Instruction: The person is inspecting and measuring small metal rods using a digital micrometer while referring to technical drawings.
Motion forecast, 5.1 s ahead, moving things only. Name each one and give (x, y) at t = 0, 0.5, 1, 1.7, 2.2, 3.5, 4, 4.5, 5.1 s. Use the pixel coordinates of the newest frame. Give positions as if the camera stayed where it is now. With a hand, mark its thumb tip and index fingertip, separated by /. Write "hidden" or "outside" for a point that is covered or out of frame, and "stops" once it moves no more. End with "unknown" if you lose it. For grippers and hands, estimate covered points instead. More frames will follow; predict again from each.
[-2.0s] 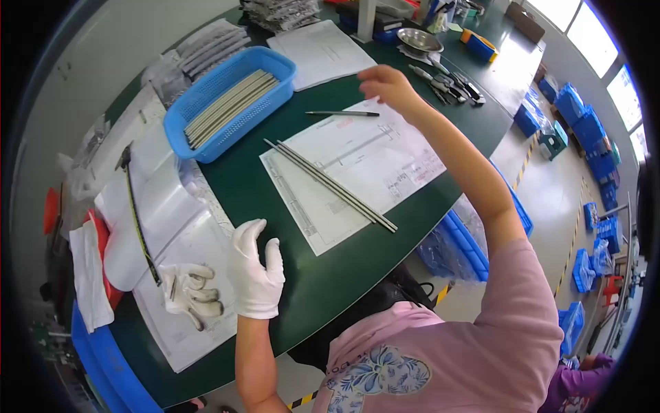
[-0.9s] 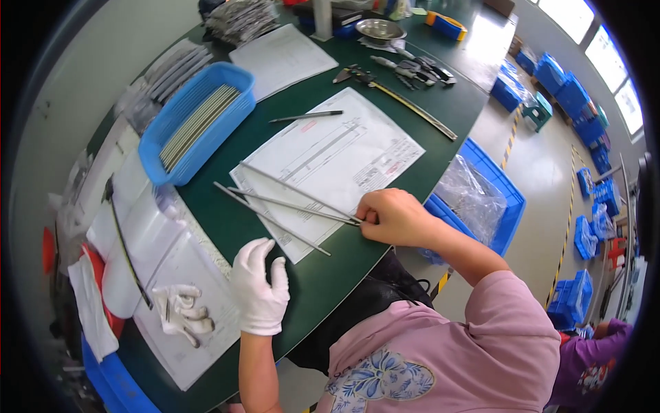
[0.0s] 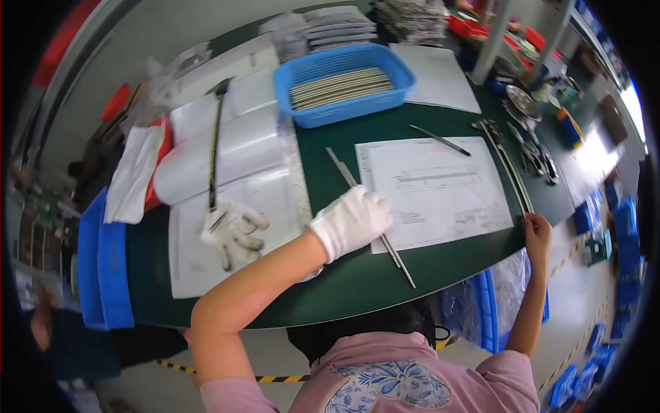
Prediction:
long metal rod: (513, 170) (481, 161) stops
long metal rod: (373, 219) (342, 198) (320, 195) stops
long metal rod: (363, 206) (335, 186) (317, 187) stops
long caliper with black and yellow scale: (214, 142) (214, 142) (221, 124) (473, 76) (484, 104) (462, 90) stops
technical drawing sheet: (435, 191) (435, 191) (435, 191) (435, 191) (435, 191) (404, 197) (509, 152) (547, 118) (539, 133)
stained white glove: (233, 230) (233, 230) (233, 230) (233, 230) (233, 230) (233, 230) (241, 227) (369, 156) (348, 166)
white cotton glove: (351, 221) (312, 190) (210, 213) (485, 127) (488, 148) (241, 238) (206, 244) (326, 179) (374, 259)
black pen: (441, 140) (441, 140) (441, 140) (441, 140) (441, 140) (441, 140) (441, 140) (441, 140) (435, 245)
left hand: (376, 224)/(376, 223) (336, 183)/(336, 182) (218, 169)/(223, 175) (451, 108)/(459, 118) (487, 136)/(486, 154) (281, 213)/(257, 185) (224, 226)/(222, 212) (354, 158)/(350, 154) (403, 245)/(400, 241)
right hand: (528, 218)/(527, 214) (485, 225)/(486, 205) (474, 207)/(479, 195) (482, 210)/(484, 200) (502, 196)/(508, 186) (468, 156)/(474, 131) (569, 100)/(569, 89) (616, 146)/(615, 143) (579, 160)/(574, 154)

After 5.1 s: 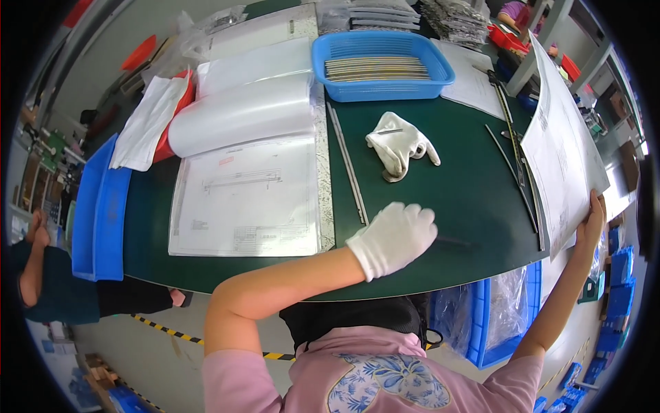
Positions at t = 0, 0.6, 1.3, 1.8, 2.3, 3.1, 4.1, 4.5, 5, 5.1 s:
technical drawing sheet: (562, 155) (456, 178) (330, 267) (330, 267) (321, 255) (306, 160) (439, 177) (437, 181) (444, 178) (433, 198)
white cotton glove: (394, 240) (201, 222) (336, 235) (473, 176) (524, 150) stops
left hand: (417, 233)/(415, 229) (213, 181)/(220, 168) (366, 180)/(382, 156) (321, 218)/(319, 205) (308, 219)/(291, 215) (288, 223)/(285, 220) (262, 207)/(248, 214) (258, 207)/(252, 201) (294, 243)/(293, 226) (296, 242)/(298, 231)
right hand: (594, 191)/(591, 184) (526, 160)/(523, 154) (372, 147)/(372, 164) unknown

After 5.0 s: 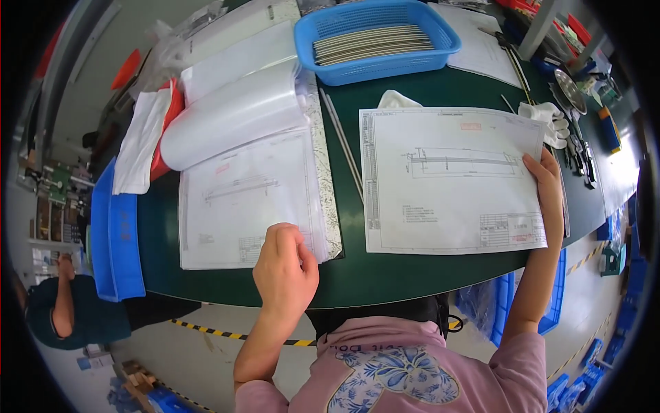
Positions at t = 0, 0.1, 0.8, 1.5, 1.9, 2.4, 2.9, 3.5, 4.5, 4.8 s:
technical drawing sheet: (457, 181) (428, 214) (333, 264) (370, 210) (368, 176) (375, 173) (379, 172) (379, 167) (381, 185) (358, 188)
clear plastic document sleeve: (247, 204) (244, 206) (232, 214) (235, 211) (235, 212) (237, 210) (240, 209) (241, 208) stops
left hand: (301, 249)/(297, 232) (303, 248)/(303, 237) (313, 244)/(291, 225) (307, 246)/(295, 232) (311, 249)/(305, 245) (301, 250)/(293, 245) (299, 260)/(300, 250) (294, 250)/(279, 244) (299, 259)/(291, 224) (308, 259)/(304, 217)
right hand: (524, 156)/(519, 145) (520, 159)/(512, 150) (484, 129)/(472, 120) (472, 113)/(464, 108) (469, 108)/(459, 105) (466, 114)/(460, 112) (470, 116)/(464, 110) (475, 115)/(472, 106) (466, 129)/(459, 122) (445, 141)/(432, 137)

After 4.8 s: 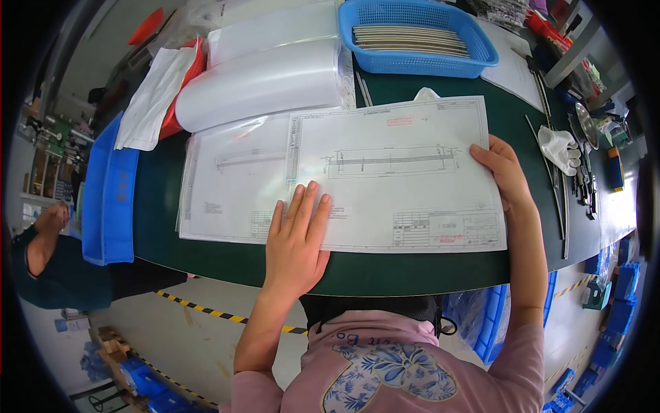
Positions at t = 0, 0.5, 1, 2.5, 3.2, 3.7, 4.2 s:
technical drawing sheet: (392, 176) (345, 180) (290, 177) (269, 169) stops
black pen: hidden (470, 162) (470, 162) (508, 139) (520, 153) stops
short metal pin: (428, 111) (428, 111) (428, 111) (428, 111) (416, 118) (424, 124) (424, 123)
clear plastic document sleeve: (260, 181) (260, 182) (260, 180) (278, 166) stops
left hand: (319, 243)/(324, 197) (331, 242)/(332, 199) (349, 238)/(347, 193) (377, 159)/(381, 146) (413, 118)/(410, 115) (417, 127)/(414, 124) (415, 125)/(412, 122)
right hand: (473, 147)/(460, 140) (432, 164)/(424, 151) (374, 160)/(368, 157) (492, 149)/(493, 143) (506, 124)/(460, 114) (486, 138)/(466, 130) (483, 138)/(466, 132)

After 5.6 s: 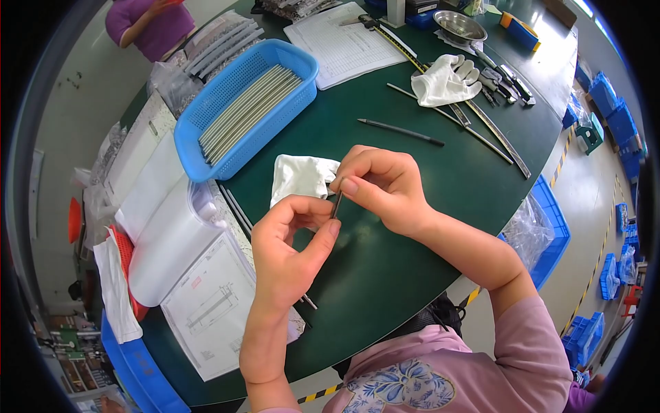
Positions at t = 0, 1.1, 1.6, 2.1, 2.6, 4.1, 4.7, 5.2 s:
short metal pin: (336, 204) (287, 198) (271, 188) (251, 175) (214, 272) (176, 301) (181, 306) (183, 303)
digital micrometer: (496, 84) (496, 84) (506, 96) (501, 95) (477, 104) (197, 252) (194, 258) (203, 247)
left hand: (337, 225)/(328, 210) (291, 197)/(287, 198) (278, 186)/(272, 186) (256, 168)/(261, 169) (231, 252)/(220, 242) (179, 285)/(178, 265) (188, 287)/(188, 269) unknown
right hand: (344, 187)/(339, 188) (493, 84)/(482, 67) (499, 99)/(498, 84) (490, 78)/(498, 84) (485, 40)/(395, 20) (256, 91)/(195, 209) (260, 90)/(193, 211) (254, 92)/(193, 207)

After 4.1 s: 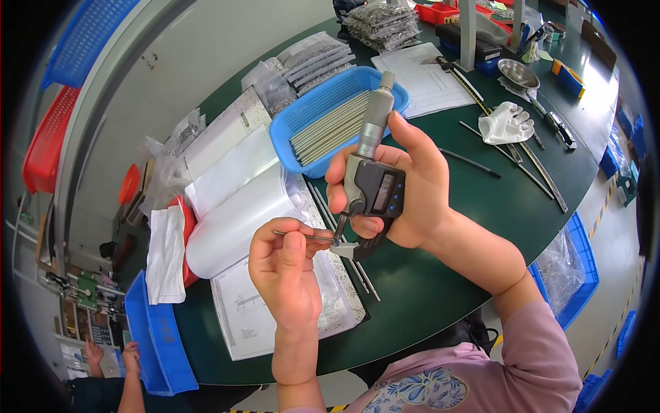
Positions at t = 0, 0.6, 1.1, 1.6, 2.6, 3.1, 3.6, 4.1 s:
right hand: (397, 105)/(333, 175) (402, 105)/(333, 175) (396, 105)/(330, 173) (389, 108)/(331, 175) (382, 109)/(332, 179) stops

